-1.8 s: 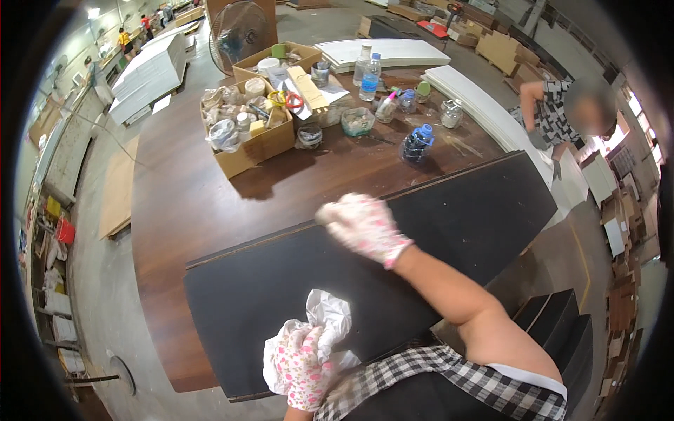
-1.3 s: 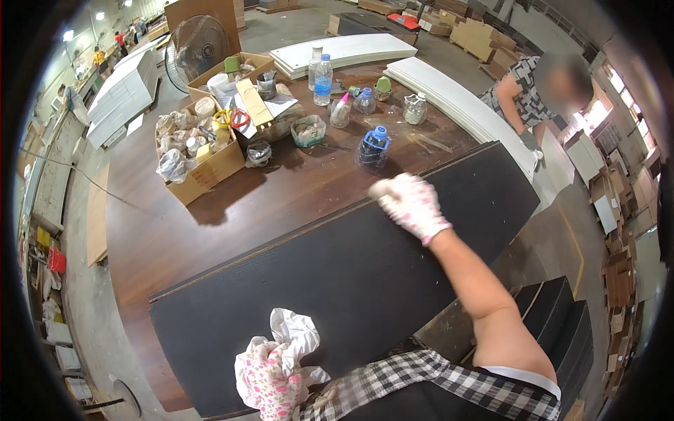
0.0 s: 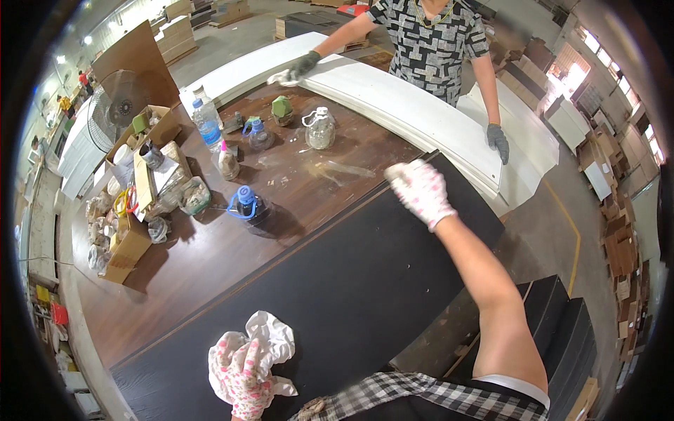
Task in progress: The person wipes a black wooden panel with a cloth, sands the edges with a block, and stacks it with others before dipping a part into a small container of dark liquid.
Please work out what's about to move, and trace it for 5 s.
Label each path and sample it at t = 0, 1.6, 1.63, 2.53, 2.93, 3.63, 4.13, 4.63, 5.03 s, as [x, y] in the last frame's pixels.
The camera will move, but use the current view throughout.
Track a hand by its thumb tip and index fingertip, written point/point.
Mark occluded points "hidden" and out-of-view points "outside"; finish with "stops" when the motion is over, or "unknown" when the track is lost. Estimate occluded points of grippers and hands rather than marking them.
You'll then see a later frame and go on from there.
white cloth: [261, 343] [264, 347] [260, 351] [165, 420] [139, 399] [199, 313] [300, 238] [432, 158] [403, 166]
small sanding block: [393, 173] [345, 217] [334, 227] [120, 355] [107, 362] [345, 295] [471, 224] [468, 226] [473, 220]
left hand: [263, 367]/[259, 345] [268, 376]/[262, 352] [264, 379]/[259, 355] outside/[161, 417] [143, 409]/[124, 392] [196, 305]/[199, 300] [313, 229]/[308, 221] [442, 137]/[441, 135] [434, 181]/[428, 152]
right hand: [394, 178]/[397, 179] [354, 223]/[358, 217] [339, 234]/[343, 229] [126, 372]/[128, 364] [115, 370]/[109, 362] [343, 299]/[353, 277] [474, 228]/[486, 211] [467, 233]/[483, 213] [472, 225]/[485, 207]

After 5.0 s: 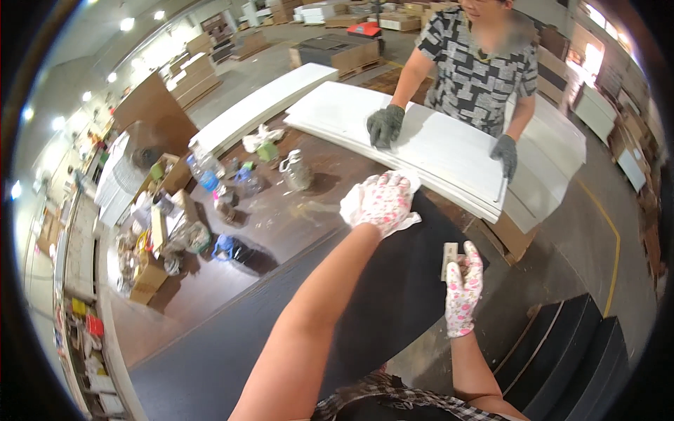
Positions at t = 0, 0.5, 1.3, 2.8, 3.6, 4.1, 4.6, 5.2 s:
white cloth: [374, 203] [185, 346] [138, 365] [146, 369] [91, 401] [157, 351] [413, 145] [99, 394]
small sanding block: [450, 260] [463, 250] [217, 250] hidden hidden hidden hidden hidden
black wooden panel: [342, 310] [342, 310] [342, 310] [347, 339] [284, 318] [325, 286] [290, 281] [278, 304]
left hand: [410, 216]/[402, 185] [202, 347]/[183, 320] [131, 354]/[128, 348] [136, 358]/[134, 352] unknown
right hand: [448, 266]/[466, 243] [466, 247]/[470, 230] [221, 259]/[220, 240] [494, 182]/[498, 178] [519, 160]/[507, 150] [497, 165]/[496, 160] [485, 164]/[467, 162] [507, 181]/[514, 143]

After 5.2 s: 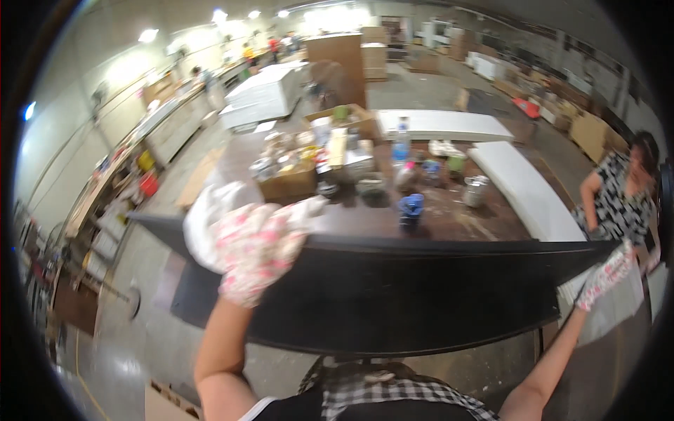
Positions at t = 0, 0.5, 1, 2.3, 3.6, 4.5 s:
white cloth: [216, 219] [135, 205] [172, 255] [162, 295] [130, 182] [340, 212]
black wooden panel: [379, 279] [236, 259] [273, 245] [335, 319] [251, 228] [344, 266]
left hand: [301, 229]/[288, 215] [143, 203]/[143, 197] [164, 222]/[170, 227] [147, 293]/[161, 292] [116, 185]/[117, 175] [273, 183]/[270, 171]
right hand: [611, 251]/[620, 236] [483, 243]/[503, 240] [476, 192]/[489, 195] [439, 358]/[428, 342] [439, 214]/[452, 201] [389, 204]/[380, 177]

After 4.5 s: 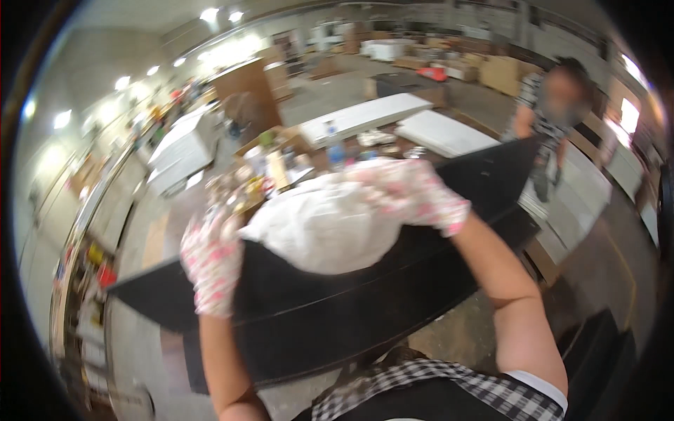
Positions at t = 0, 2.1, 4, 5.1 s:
white cloth: [321, 223] [400, 353] [525, 320] [540, 335]
black wooden panel: [348, 268] [417, 206] [412, 314] [409, 316]
left hand: [243, 224]/[236, 213] [225, 244]/[198, 234] [317, 400]/[309, 377] [343, 420]/[344, 388]
right hand: [361, 199]/[345, 179] [404, 367]/[391, 346] [529, 299]/[524, 297] [541, 329]/[542, 328]

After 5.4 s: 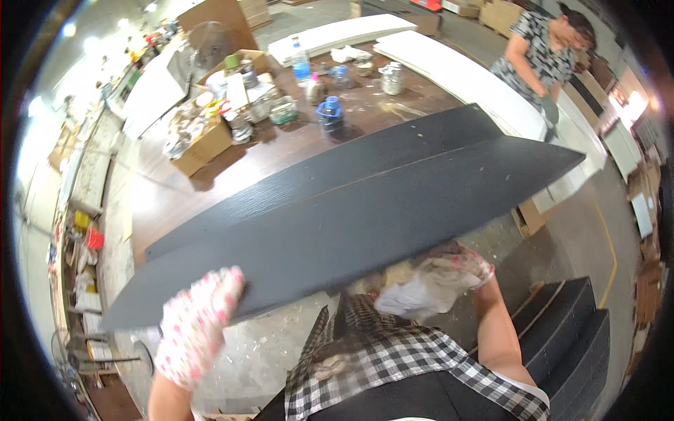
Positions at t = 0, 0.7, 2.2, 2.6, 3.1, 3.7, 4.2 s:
white cloth: [421, 292] [374, 269] [207, 374] [231, 376] [241, 376] [152, 325] [324, 257]
black wooden panel: [348, 232] [258, 197] [157, 302] [158, 295] [169, 304] [150, 303] [139, 269]
black wooden panel with corner holes: [326, 171] [326, 171] [326, 171] [326, 171] [326, 171] [326, 171] [289, 251]
left hand: [216, 309]/[235, 277] [170, 183]/[155, 170] [156, 355]/[160, 357] [149, 330]/[153, 331] [180, 392]/[189, 398] [143, 334]/[142, 326] [157, 288]/[168, 282]
right hand: [438, 273]/[423, 261] [370, 238]/[373, 252] [205, 382]/[200, 373] [231, 380]/[225, 375] [233, 374]/[235, 372] [143, 297]/[144, 290] [304, 238]/[308, 217]

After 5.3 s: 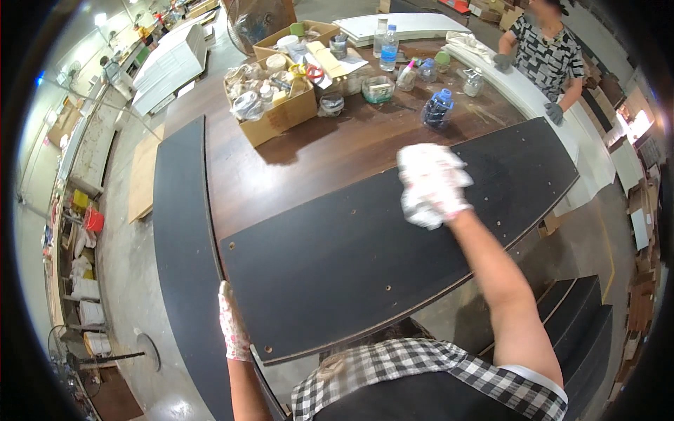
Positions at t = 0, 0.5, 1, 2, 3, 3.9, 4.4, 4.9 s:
white cloth: [427, 184] [509, 228] [535, 224] [511, 181] [574, 161] [557, 185] [574, 180] [550, 171]
left hand: [220, 293]/[226, 282] [282, 273]/[275, 248] [317, 254]/[308, 231] [455, 156]/[447, 131] [462, 164]/[459, 148] [464, 164]/[463, 149] [464, 165]/[465, 150] [498, 194]/[491, 162]
right hand: [411, 183]/[414, 172] [491, 225]/[493, 209] [526, 212]/[529, 208] [490, 183]/[482, 167] [566, 156]/[565, 155] [564, 171]/[567, 178] [562, 166]/[563, 173] [535, 162]/[535, 164]

